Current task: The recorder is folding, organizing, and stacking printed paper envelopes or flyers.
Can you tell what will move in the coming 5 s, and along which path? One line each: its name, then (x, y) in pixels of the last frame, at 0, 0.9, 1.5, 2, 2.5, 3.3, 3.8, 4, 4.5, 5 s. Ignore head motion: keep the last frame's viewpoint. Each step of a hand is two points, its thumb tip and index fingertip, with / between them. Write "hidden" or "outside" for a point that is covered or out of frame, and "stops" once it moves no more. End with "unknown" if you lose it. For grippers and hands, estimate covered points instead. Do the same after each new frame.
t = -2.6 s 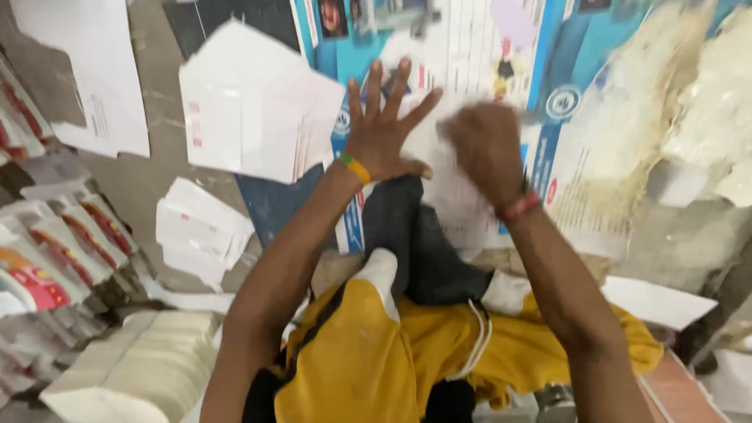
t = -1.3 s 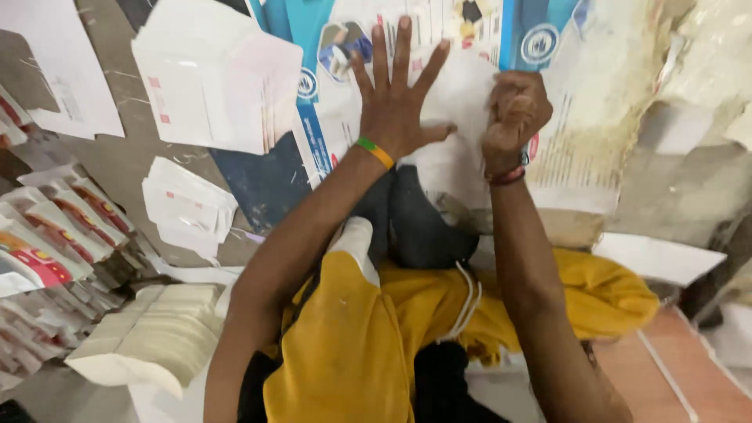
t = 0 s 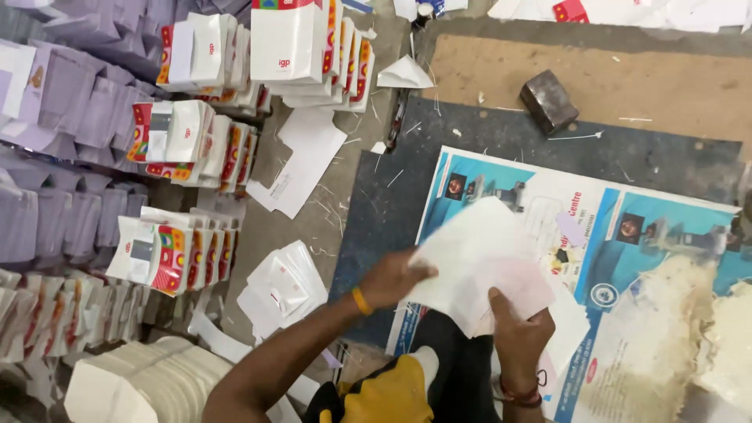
stack of white envelopes with red print: (482, 261) (504, 305) (503, 296) (509, 289) (502, 296) (509, 282) (501, 286) (500, 278) stops
left hand: (433, 270)/(435, 255) (483, 272)/(508, 273) (454, 309)/(480, 290) (461, 287)/(475, 272) (458, 291)/(473, 276) (461, 293)/(474, 279) (459, 290)/(470, 274) (462, 289)/(471, 273) (461, 286)/(467, 271) (456, 282)/(463, 265)
right hand: (494, 289)/(513, 272) (481, 351)/(489, 351) (538, 299)/(526, 296) (537, 302)/(551, 291) (525, 310)/(544, 296) (528, 303)/(549, 291) (525, 300)/(539, 286) (522, 298)/(537, 284) (524, 298)/(537, 286) (523, 286)/(537, 274)

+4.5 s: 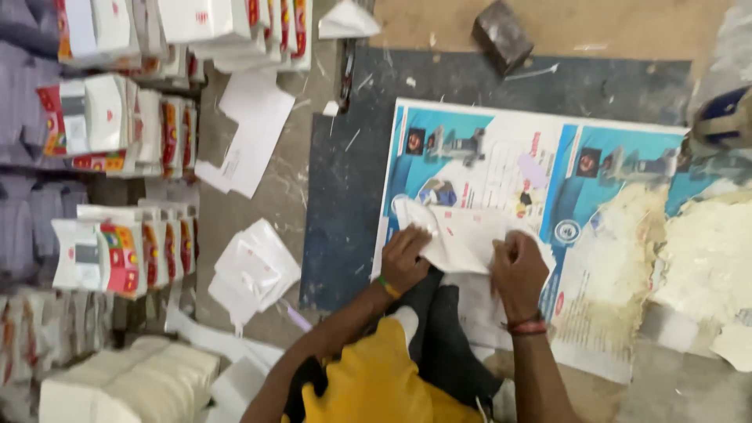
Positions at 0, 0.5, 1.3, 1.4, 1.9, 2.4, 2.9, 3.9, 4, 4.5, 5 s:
stack of white envelopes with red print: (463, 237) (461, 237) (464, 233) (465, 225) (460, 224) (452, 231) (454, 227) (459, 226) (453, 240) (453, 223) (453, 223)
left hand: (428, 248)/(431, 231) (422, 244)/(427, 226) (431, 245)/(431, 227) (433, 241)/(431, 223) (432, 241)/(428, 224) (433, 244)/(426, 226) (431, 247)/(425, 226) (436, 269)/(432, 226) (430, 273)/(434, 227) (419, 245)/(424, 227) (416, 235)/(425, 217)
right hand: (489, 249)/(500, 235) (486, 237)/(498, 223) (482, 251)/(493, 225) (493, 226)/(506, 218) (488, 226)/(491, 216) (464, 241)/(479, 224) (471, 243)/(483, 219) (491, 231)/(494, 225) (463, 247)/(472, 231) (476, 232)/(481, 219) (477, 229)/(481, 216)

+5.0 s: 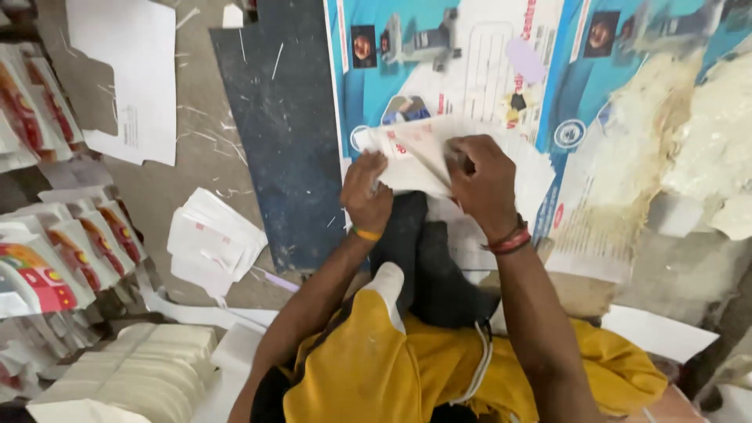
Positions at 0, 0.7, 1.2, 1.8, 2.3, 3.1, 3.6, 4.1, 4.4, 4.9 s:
stack of white envelopes with red print: (421, 155) (421, 146) (421, 140) (415, 158) (467, 160) (450, 160) (457, 161) (482, 169) (478, 175) (439, 152)
flat creasing stick: hidden hidden hidden hidden hidden (502, 153) (495, 151) (536, 244) (558, 294) (558, 294)
left hand: (378, 176)/(384, 154) (385, 167)/(377, 147) (391, 158)/(378, 139) (400, 185)/(377, 154) (432, 162)/(443, 130) (452, 174)/(429, 99) (438, 193)/(435, 98) (447, 189)/(438, 99) (450, 188)/(432, 98) (431, 149)/(422, 97)
right hand: (451, 158)/(455, 142) (447, 147)/(450, 138) (448, 141)/(450, 131) (424, 171)/(427, 136) (455, 197)/(464, 185) (475, 156)/(476, 139) (457, 165)/(454, 162) (444, 183)/(469, 149) (536, 221)/(533, 217) (458, 169)/(483, 148)

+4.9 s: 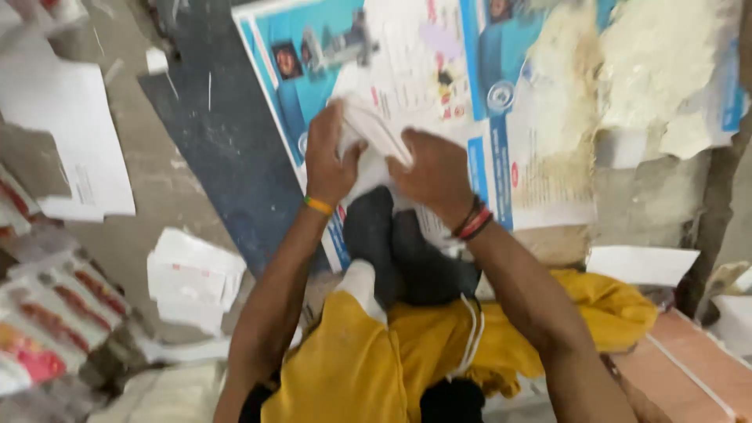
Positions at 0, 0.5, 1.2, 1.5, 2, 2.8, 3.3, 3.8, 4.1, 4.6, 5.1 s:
stack of white envelopes with red print: (374, 139) (401, 134) (420, 163) (420, 153) (421, 171) (418, 172) (404, 185) (420, 194) (417, 200) (402, 185) (420, 171)
left hand: (366, 137)/(340, 89) (409, 164)/(391, 100) (370, 201)/(347, 129) (384, 218)/(379, 135) (373, 204)/(369, 142) (388, 190)/(397, 126) (375, 175)/(383, 143) (354, 158)/(386, 137) (340, 152)/(385, 147) (393, 181)/(398, 155) (426, 166)/(398, 161)
right hand: (398, 151)/(417, 124) (407, 119)/(422, 103) (448, 200)/(476, 130) (446, 208)/(464, 134) (458, 209)/(467, 138) (410, 210)/(403, 197) (366, 261)/(389, 191) (501, 176)/(452, 145) (512, 165)/(448, 180) (389, 213)/(417, 156) (405, 206)/(416, 182)

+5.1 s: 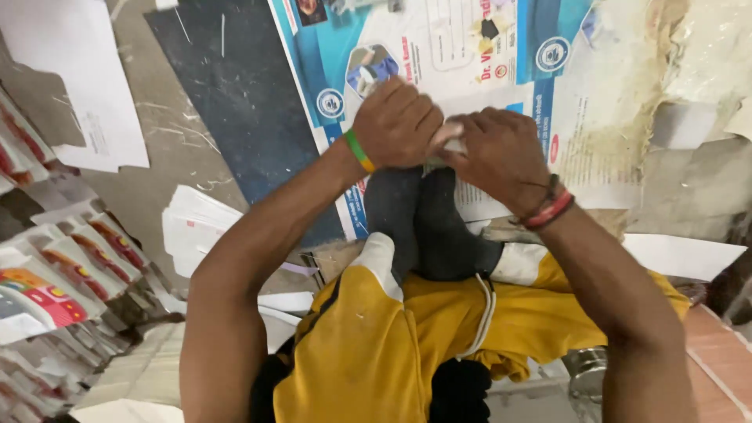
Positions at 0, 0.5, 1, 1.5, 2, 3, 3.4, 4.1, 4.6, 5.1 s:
stack of white envelopes with red print: (449, 135) (410, 109) (437, 134) (434, 154) (427, 159) (405, 174) (425, 146) (426, 155) (426, 155) (427, 143)
left hand: (457, 130)/(425, 123) (398, 99)/(385, 44) (406, 149)/(389, 92) (389, 144)/(394, 116) (385, 149)/(396, 126) (376, 142)/(385, 103) (392, 144)/(393, 105) (394, 169)/(399, 129) (396, 159)/(411, 135) (394, 160)/(413, 113)
right hand: (430, 175)/(444, 148) (431, 138)/(465, 142) (508, 162)/(487, 111) (427, 171)/(440, 125) (416, 187)/(396, 154) (381, 161)/(386, 123) (399, 217)/(416, 177) (411, 205)/(411, 178) (427, 202)/(412, 185) (417, 186)/(407, 157)

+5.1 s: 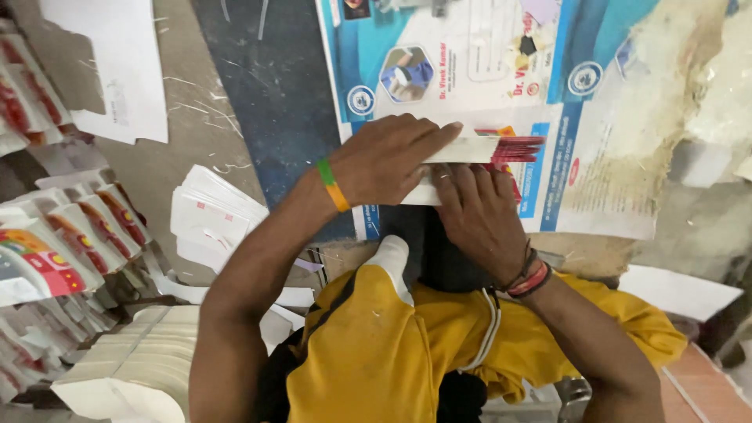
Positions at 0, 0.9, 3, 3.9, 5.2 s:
stack of unfolded white envelope blanks: hidden hidden hidden outside (593, 137)
right hand: (447, 195)/(442, 166) (472, 175)/(455, 147) outside outside (604, 201)/(642, 156)

